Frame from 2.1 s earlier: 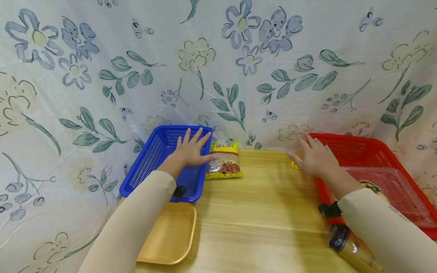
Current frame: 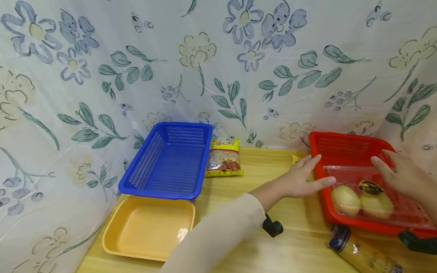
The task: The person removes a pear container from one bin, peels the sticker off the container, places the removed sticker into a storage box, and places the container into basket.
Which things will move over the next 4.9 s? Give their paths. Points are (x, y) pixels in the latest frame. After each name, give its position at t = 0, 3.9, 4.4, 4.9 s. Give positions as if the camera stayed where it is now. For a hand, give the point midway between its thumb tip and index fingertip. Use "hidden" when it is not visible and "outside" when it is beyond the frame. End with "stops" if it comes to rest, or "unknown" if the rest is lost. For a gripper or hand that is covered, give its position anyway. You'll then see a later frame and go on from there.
clear plastic container of pears: (377, 196) (370, 174) (352, 176) (328, 177)
black and gold oval sticker: (370, 187) (371, 165) (349, 166) (324, 167)
left hand: (332, 167) (338, 161) (317, 166) (293, 166)
right hand: (387, 154) (432, 156) (409, 161) (377, 163)

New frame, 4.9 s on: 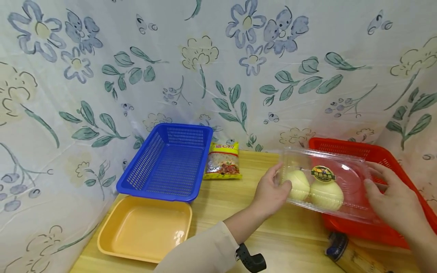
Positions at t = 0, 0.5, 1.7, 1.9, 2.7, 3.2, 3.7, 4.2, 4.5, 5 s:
clear plastic container of pears: (326, 184) (300, 184) (255, 201) (254, 202) (251, 210) (255, 214) stops
black and gold oval sticker: (323, 174) (297, 173) (252, 193) (252, 194) (249, 202) (250, 205) (253, 205) stops
left hand: (292, 171) (267, 169) (226, 191) (226, 194) (226, 200) (237, 190) (259, 193) (267, 203) (266, 205) (268, 210)
right hand: (376, 171) (340, 172) (287, 189) (285, 191) (283, 199) (281, 191) (273, 184) (270, 188) stops

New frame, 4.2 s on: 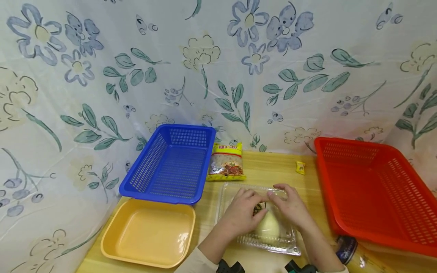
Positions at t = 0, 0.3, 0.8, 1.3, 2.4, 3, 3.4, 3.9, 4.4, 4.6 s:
left hand: (272, 205) (271, 207) (273, 213) (273, 219) (265, 215) (263, 214) (264, 212) (263, 212) stops

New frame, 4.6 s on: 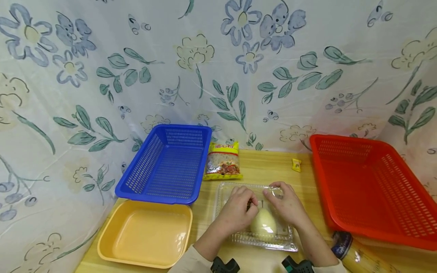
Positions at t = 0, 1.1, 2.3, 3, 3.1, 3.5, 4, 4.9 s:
black and gold oval sticker: (249, 205) (248, 203) (257, 196) (258, 205) (255, 208) (240, 214) (225, 226) (175, 235)
left hand: (258, 207) (258, 205) (257, 191) (257, 201) (255, 204) (241, 209) (227, 219) (181, 227)

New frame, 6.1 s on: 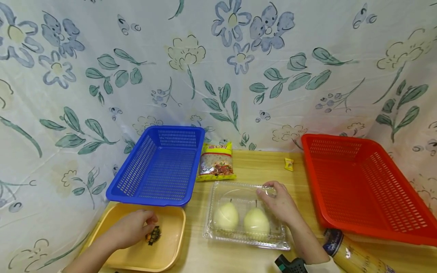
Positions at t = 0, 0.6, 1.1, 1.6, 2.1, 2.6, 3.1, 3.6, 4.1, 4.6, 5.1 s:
clear plastic container of pears: (247, 215) (247, 215) (247, 215) (247, 215) (247, 215) (247, 215) (248, 216) (246, 216) (246, 216) (247, 211) (240, 199)
left hand: (159, 227) (171, 232) (207, 220) (225, 203) (220, 200) (219, 201) (220, 201) (218, 200) (218, 202) (219, 196) (209, 182)
right hand: (263, 189) (263, 189) (264, 189) (264, 189) (264, 189) (263, 189) (275, 189) (281, 204) (283, 204) (287, 197) (280, 184)

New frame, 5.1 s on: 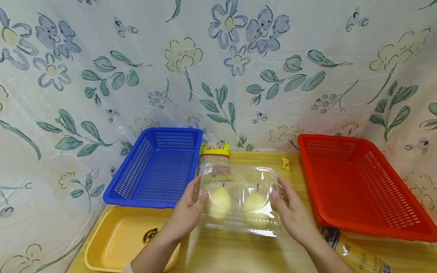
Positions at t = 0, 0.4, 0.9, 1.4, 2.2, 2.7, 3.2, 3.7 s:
clear plastic container of pears: (239, 199) (219, 190) (188, 182) (164, 173) (156, 166) (158, 170) (155, 174) (159, 177)
left hand: (207, 184) (185, 175) (155, 169) (134, 161) (125, 155) (127, 159) (124, 164) (132, 166)
right hand: (278, 184) (256, 177) (225, 170) (202, 161) (188, 157) (186, 161) (184, 169) (183, 174)

